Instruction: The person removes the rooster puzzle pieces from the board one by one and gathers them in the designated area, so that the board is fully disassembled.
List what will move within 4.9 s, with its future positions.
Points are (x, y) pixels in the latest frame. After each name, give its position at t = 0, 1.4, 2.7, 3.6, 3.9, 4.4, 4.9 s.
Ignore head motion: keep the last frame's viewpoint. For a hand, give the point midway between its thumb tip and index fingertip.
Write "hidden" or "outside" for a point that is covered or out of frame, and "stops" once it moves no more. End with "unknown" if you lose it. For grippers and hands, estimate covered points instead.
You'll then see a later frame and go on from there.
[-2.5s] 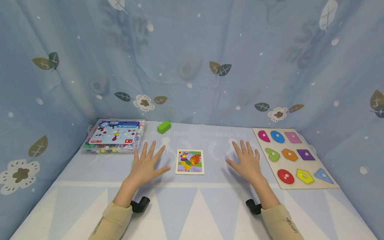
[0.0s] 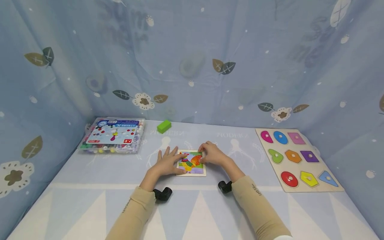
green and red-orange corner puzzle piece: (198, 156) (210, 151) (237, 152) (253, 153) stops
right hand: (197, 159) (208, 151) (238, 150) (254, 152) (256, 153) (256, 155) (255, 152)

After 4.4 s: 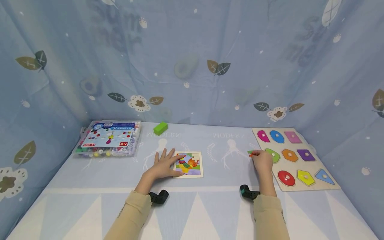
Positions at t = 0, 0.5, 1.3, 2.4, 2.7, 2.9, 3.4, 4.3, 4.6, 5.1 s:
right hand: (252, 155) (252, 152) (232, 146) (202, 149) (198, 150) (195, 152) (191, 157) stops

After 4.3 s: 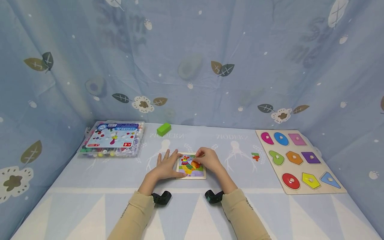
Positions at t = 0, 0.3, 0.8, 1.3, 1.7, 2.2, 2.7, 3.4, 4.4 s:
light blue edge puzzle piece with red and green patches: (191, 158) (191, 157) (192, 157) (192, 155) (202, 150) (215, 151) (226, 152) (240, 150) (245, 156)
right hand: (193, 158) (192, 156) (193, 157) (194, 155) (205, 150) (217, 150) (229, 149) (244, 149) (249, 154)

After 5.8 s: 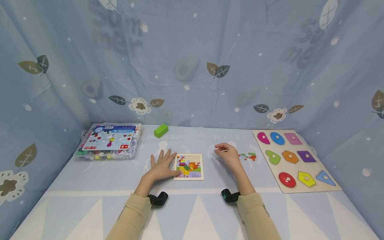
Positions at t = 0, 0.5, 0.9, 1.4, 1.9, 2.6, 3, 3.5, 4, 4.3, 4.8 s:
rooster head corner puzzle piece: (182, 159) (182, 159) (182, 159) (182, 159) (181, 159) (183, 157) (189, 155) (200, 152) (211, 152) (219, 152) (229, 153)
right hand: (214, 149) (199, 151) (192, 153) (185, 159) (182, 161) (182, 156) (189, 153) (200, 151) (212, 151) (221, 150) (230, 151)

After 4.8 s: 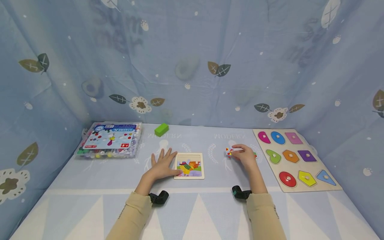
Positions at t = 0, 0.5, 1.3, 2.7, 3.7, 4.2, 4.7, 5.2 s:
right hand: (231, 150) (234, 152) (231, 149) (197, 165) stops

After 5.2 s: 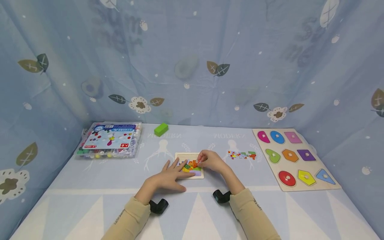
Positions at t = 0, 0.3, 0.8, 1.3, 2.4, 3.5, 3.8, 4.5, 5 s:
orange rooster tail puzzle piece: (194, 164) (198, 157) (210, 155) (228, 156) (250, 161) (254, 165) stops
left hand: (189, 182) (188, 182) (188, 182) (188, 179) (178, 165) unknown
right hand: (197, 164) (199, 158) (212, 156) (230, 155) (253, 160) (253, 157) (242, 153) (213, 151) (198, 154)

